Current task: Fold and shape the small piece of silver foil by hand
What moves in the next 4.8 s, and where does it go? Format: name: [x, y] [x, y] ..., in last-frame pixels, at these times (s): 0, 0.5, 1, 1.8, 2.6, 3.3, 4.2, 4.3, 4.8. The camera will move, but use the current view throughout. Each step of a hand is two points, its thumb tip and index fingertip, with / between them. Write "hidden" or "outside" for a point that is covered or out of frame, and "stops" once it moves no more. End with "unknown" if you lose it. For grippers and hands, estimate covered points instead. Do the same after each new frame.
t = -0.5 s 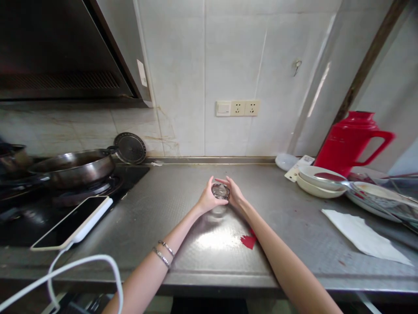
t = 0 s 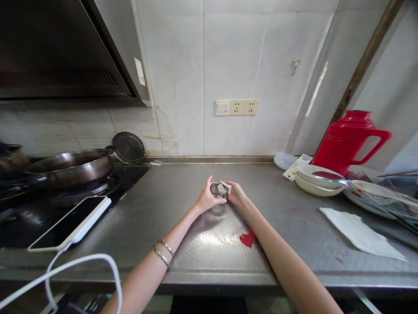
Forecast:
left hand: [227, 202]/[212, 175] [227, 204]/[213, 176] [229, 205]/[215, 177] [226, 202]/[210, 176] [230, 201]/[221, 183] [232, 202]/[223, 182] [230, 198]/[218, 181] [231, 197]/[223, 183] [232, 198]/[225, 187]
right hand: [223, 183]/[221, 182] [224, 184]/[223, 183] [224, 178]/[215, 181] [227, 175]/[215, 178] [231, 172]/[216, 179] [234, 171]/[220, 176] [229, 172]/[220, 175] [234, 170]/[222, 174] [233, 171]/[219, 176]

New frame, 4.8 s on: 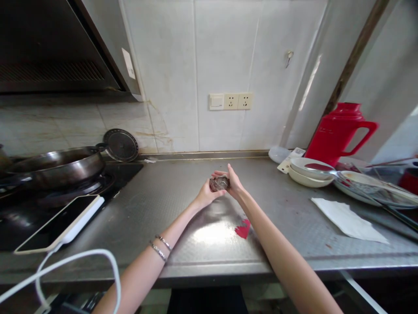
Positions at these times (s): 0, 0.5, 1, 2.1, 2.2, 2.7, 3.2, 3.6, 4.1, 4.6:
left hand: [227, 192]/[220, 181] [224, 191]/[213, 176] [227, 192]/[222, 181] [225, 193]/[220, 178] [226, 193]/[221, 179] [223, 189]/[213, 179] [225, 192]/[218, 179] stops
right hand: [228, 165]/[214, 171] [224, 168]/[215, 171] [228, 166]/[214, 173] [228, 168]/[217, 173] [227, 168]/[216, 174] [225, 168]/[219, 174] [228, 168]/[219, 170] [224, 175]/[221, 169] [224, 170]/[220, 172] [224, 170]/[221, 165]

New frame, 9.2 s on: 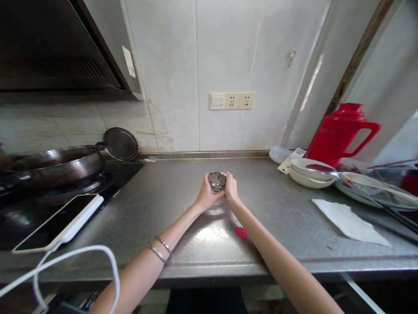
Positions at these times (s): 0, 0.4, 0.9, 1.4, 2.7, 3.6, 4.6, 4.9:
left hand: [227, 192]/[213, 175] [225, 186]/[219, 175] [227, 186]/[224, 179] [227, 188]/[225, 178] [226, 192]/[217, 175] stops
right hand: [228, 173]/[220, 175] [237, 169]/[223, 170] [236, 169]/[223, 171] [232, 166]/[220, 170] [229, 167]/[218, 172] [228, 172]/[220, 175] [229, 168]/[224, 175] [228, 168]/[221, 178]

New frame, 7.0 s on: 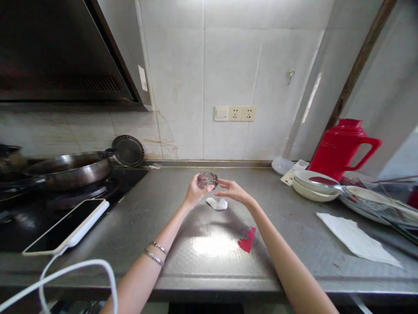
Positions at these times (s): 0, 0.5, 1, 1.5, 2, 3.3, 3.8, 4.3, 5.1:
small clear glass ashtray: [207, 181] [214, 185] [213, 192] [234, 193] [273, 198] [280, 206] [279, 206] [279, 206] [278, 209]
left hand: [213, 186]/[204, 175] [219, 195]/[216, 181] [215, 207]/[215, 187] [236, 209]/[233, 186] [275, 214]/[266, 188] [282, 222]/[274, 197] [282, 222]/[275, 201] [282, 222]/[274, 201] [217, 182]/[216, 180]
right hand: [216, 195]/[214, 180] [219, 196]/[212, 181] [216, 206]/[211, 187] [237, 205]/[231, 188] [279, 210]/[270, 193] [285, 218]/[276, 202] [284, 218]/[276, 203] [284, 218]/[276, 202] [248, 179]/[245, 171]

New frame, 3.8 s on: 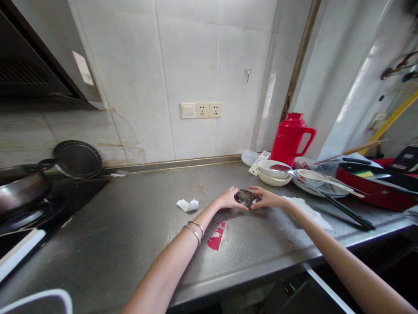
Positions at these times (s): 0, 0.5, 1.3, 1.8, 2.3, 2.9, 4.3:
left hand: [249, 213]/[243, 194] [249, 213]/[243, 194] [188, 183]/[187, 181] [151, 201]/[156, 196] [153, 203]/[159, 200] [158, 203]/[160, 198] unknown
right hand: [251, 208]/[245, 195] [252, 208]/[245, 193] [217, 176]/[214, 168] [202, 198]/[201, 193] [203, 199]/[201, 194] [204, 197]/[200, 189] [250, 206]/[248, 184]

